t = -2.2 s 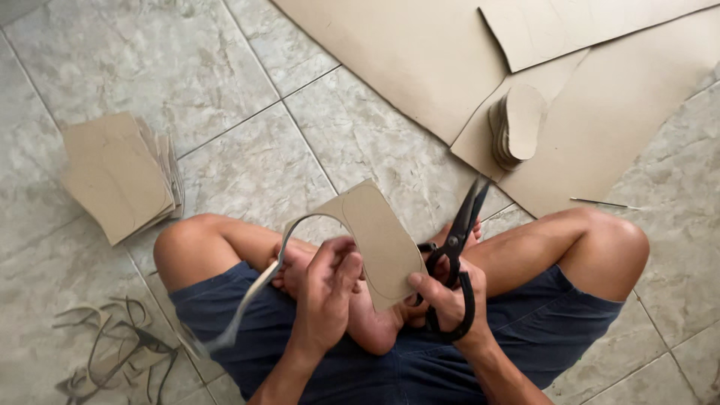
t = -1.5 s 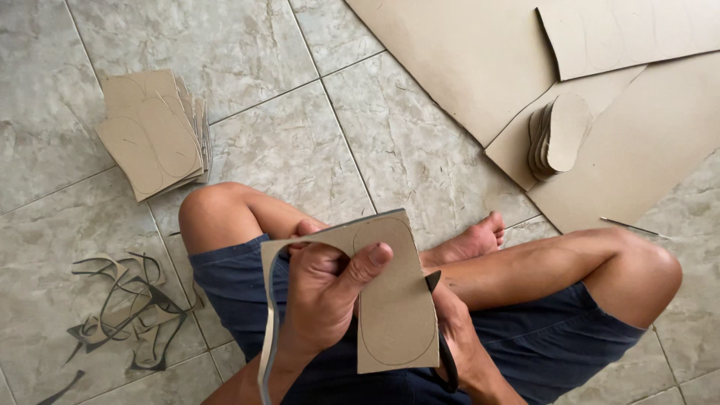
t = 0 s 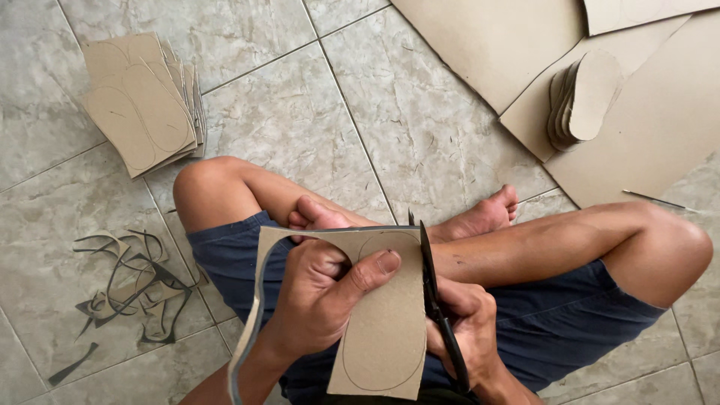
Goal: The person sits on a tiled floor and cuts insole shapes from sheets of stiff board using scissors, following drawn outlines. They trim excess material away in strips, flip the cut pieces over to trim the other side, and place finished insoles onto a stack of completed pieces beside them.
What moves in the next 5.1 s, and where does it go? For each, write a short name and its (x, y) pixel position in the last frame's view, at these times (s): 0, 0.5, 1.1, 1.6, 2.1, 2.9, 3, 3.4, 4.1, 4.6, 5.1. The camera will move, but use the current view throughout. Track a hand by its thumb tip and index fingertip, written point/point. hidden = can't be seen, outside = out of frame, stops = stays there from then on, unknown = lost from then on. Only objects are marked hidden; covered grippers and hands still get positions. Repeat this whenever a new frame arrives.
black scissors: (433, 295) (429, 298) (425, 301) (430, 279) (431, 286) (428, 285) (427, 284) (428, 287) (435, 288) (439, 301) (454, 322)
tan board insole with dark back: (385, 312) (367, 320) (339, 324) (337, 253) (327, 257) (322, 231) (322, 233) (331, 221) (355, 194) (371, 223) (386, 251)
left hand: (389, 262)/(398, 261) (388, 268)/(401, 270) (381, 283)/(385, 296) (380, 239)/(385, 241) (376, 245)/(380, 254) (370, 247)/(368, 256) (369, 250)/(367, 258) (372, 252)/(366, 260) (361, 215)/(372, 228) (376, 240)/(378, 259) (387, 248)/(397, 256)
right hand: (407, 309)/(411, 297) (398, 319)/(402, 301) (409, 334)/(418, 319) (414, 314)/(408, 278) (419, 325)/(399, 277) (424, 327)/(411, 303) (430, 333)/(407, 291) (432, 333)/(409, 293) (426, 329)/(414, 302) (409, 324)/(420, 309) (418, 330)/(422, 306)

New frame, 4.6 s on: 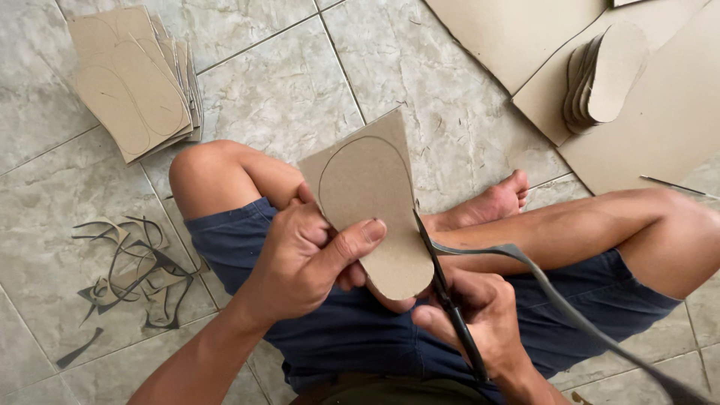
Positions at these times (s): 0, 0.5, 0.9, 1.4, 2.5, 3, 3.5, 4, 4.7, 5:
black scissors: (443, 290) (458, 312) (467, 334) (456, 312) (441, 295) (452, 282) (448, 280) (442, 283) (439, 298) (435, 297)
tan board insole with dark back: (374, 211) (390, 241) (398, 266) (399, 278) (381, 312) (371, 260) (357, 268) (345, 252) (335, 254) (332, 258)
left hand: (379, 230)/(381, 249) (390, 239)/(401, 246) (383, 248)/(395, 242) (383, 252)/(395, 243) (381, 280)/(401, 282) (352, 193)/(385, 203) (384, 258)/(405, 244) (376, 247)/(391, 239) (374, 260)/(395, 259) (374, 262)/(383, 265)
right hand: (412, 313)/(424, 297) (421, 320)/(426, 295) (420, 305)/(420, 271) (415, 303)/(413, 289) (414, 316)/(424, 306) (426, 314)/(423, 282) (444, 318)/(418, 276) (440, 328)/(416, 285) (436, 340)/(419, 308) (436, 343)/(422, 307)

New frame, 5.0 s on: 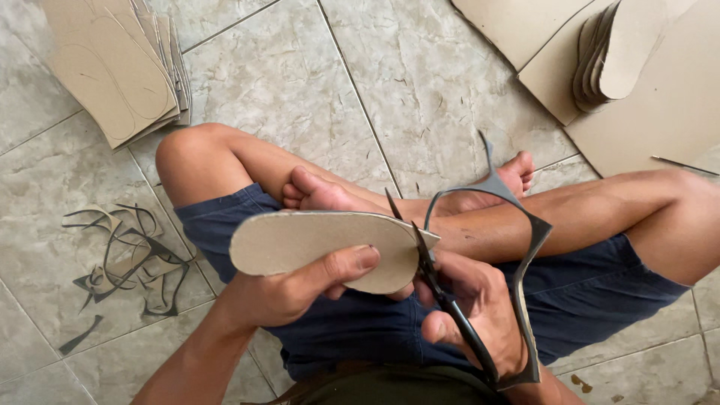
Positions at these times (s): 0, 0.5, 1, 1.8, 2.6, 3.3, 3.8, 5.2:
black scissors: (434, 286) (432, 291) (434, 292) (448, 237) (462, 210) (484, 201) (437, 210) (549, 267)
tan board insole with dark back: (326, 247) (325, 243) (317, 236) (414, 214) (387, 201) (379, 180) (405, 214) (424, 207)
long curved offcut strip: hidden hidden (540, 222) (497, 233) (500, 233) (507, 235) (491, 221) (471, 207)
left hand: (370, 252)/(380, 254) (363, 266)/(368, 258) (348, 261)/(362, 252) (403, 237)/(412, 215) (372, 204)/(386, 194) (365, 192)/(374, 169) (385, 208)/(392, 177) (449, 203)/(461, 183)
right hand: (435, 333)/(421, 294) (428, 344)/(414, 297) (434, 352)/(442, 318) (433, 229)/(406, 251) (426, 240)/(412, 229) (457, 217)/(439, 209) (437, 236)/(417, 235) (468, 264)/(497, 236)

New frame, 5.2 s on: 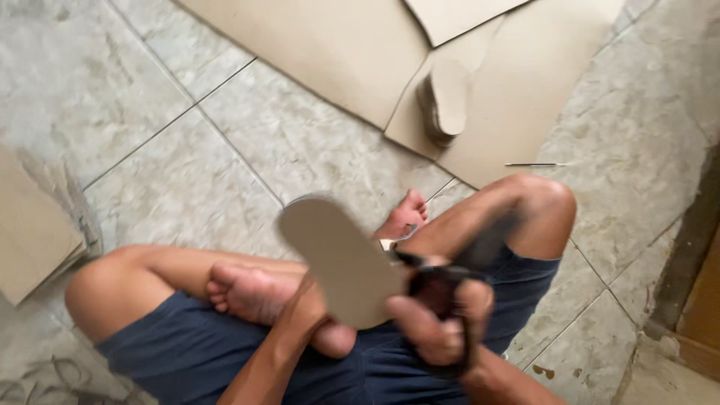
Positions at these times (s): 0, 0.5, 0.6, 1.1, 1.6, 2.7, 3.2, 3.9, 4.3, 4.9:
black scissors: (456, 276) (474, 150) (439, 170) (422, 175) (373, 216) (372, 227) (360, 266) (359, 297) stops
tan board insole with dark back: (341, 261) (452, 94) stops
long curved offcut strip: (390, 245) (378, 258) (358, 248) outside outside stops
board sheet with two insole outlines: (28, 231) (28, 231) (28, 231) (28, 231) (28, 231) (34, 225) (135, 215) (256, 209) stops
left hand: (377, 247)/(380, 227) (350, 248)/(352, 244) (333, 240)/(335, 234) (21, 395)/(22, 379) (74, 278)/(14, 290) (73, 240)/(35, 269) (206, 238)/(196, 234) (289, 266)/(313, 287) (291, 273)/(310, 298) (290, 274)/(310, 299)
right hand: (396, 297)/(409, 265) (450, 154)/(450, 160) (419, 175)/(423, 175) (407, 200)/(406, 183) (372, 236)/(359, 237) (369, 232)/(360, 243) (362, 267)/(357, 287) (365, 332)/(329, 285) (361, 341)/(349, 295) (357, 346)/(360, 303)

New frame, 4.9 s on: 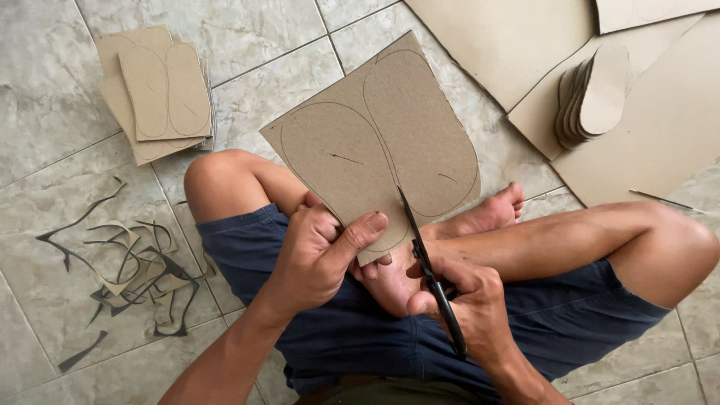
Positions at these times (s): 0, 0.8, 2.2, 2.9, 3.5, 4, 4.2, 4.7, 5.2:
black scissors: (425, 264) (435, 284) (450, 292) (446, 295) (441, 294) (444, 291) (444, 291) (441, 297) (439, 284)
board sheet with two insole outlines: (377, 146) (388, 191) (408, 227) (413, 242) (395, 265) (391, 279) (382, 284) (368, 301) (346, 253)
left hand: (378, 220)/(385, 250) (382, 235)/(389, 259) (381, 224)/(380, 244) (385, 232)/(376, 256) (385, 249)/(391, 244) (393, 257)/(396, 256) (393, 255)/(399, 264) (388, 274)/(393, 269) (420, 260)/(401, 228)
right hand: (408, 310)/(418, 273) (408, 289)/(413, 264) (416, 299)/(426, 289) (425, 295)/(431, 293) (419, 308)/(428, 299) (422, 312)/(426, 295) (425, 315)/(426, 296) (426, 323)/(427, 289) (422, 319)/(421, 289)

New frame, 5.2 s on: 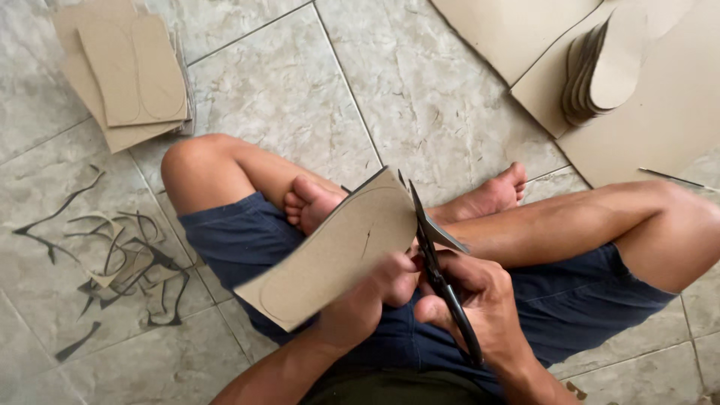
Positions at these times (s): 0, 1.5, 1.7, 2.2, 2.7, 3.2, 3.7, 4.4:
black scissors: (436, 273) (440, 282) (437, 284) (436, 284) (435, 300) (434, 299) (438, 306) (459, 324)
board sheet with two insole outlines: (335, 250) (325, 245) (318, 240) (321, 216) (333, 221) (350, 227) (366, 245) (392, 277)
left hand: (416, 254)/(395, 218) (376, 253)/(390, 255) (373, 250)/(384, 240) (338, 227)/(345, 223) (352, 236)/(361, 234) (362, 240)/(370, 243) (365, 237)/(373, 233) (380, 241)/(388, 227)
right hand: (418, 312)/(418, 277) (436, 328)/(425, 286) (436, 329)/(419, 288) (431, 329)/(414, 278) (440, 348)/(416, 300) (424, 352)/(424, 309) (412, 311)/(417, 295) (420, 314)/(425, 292)

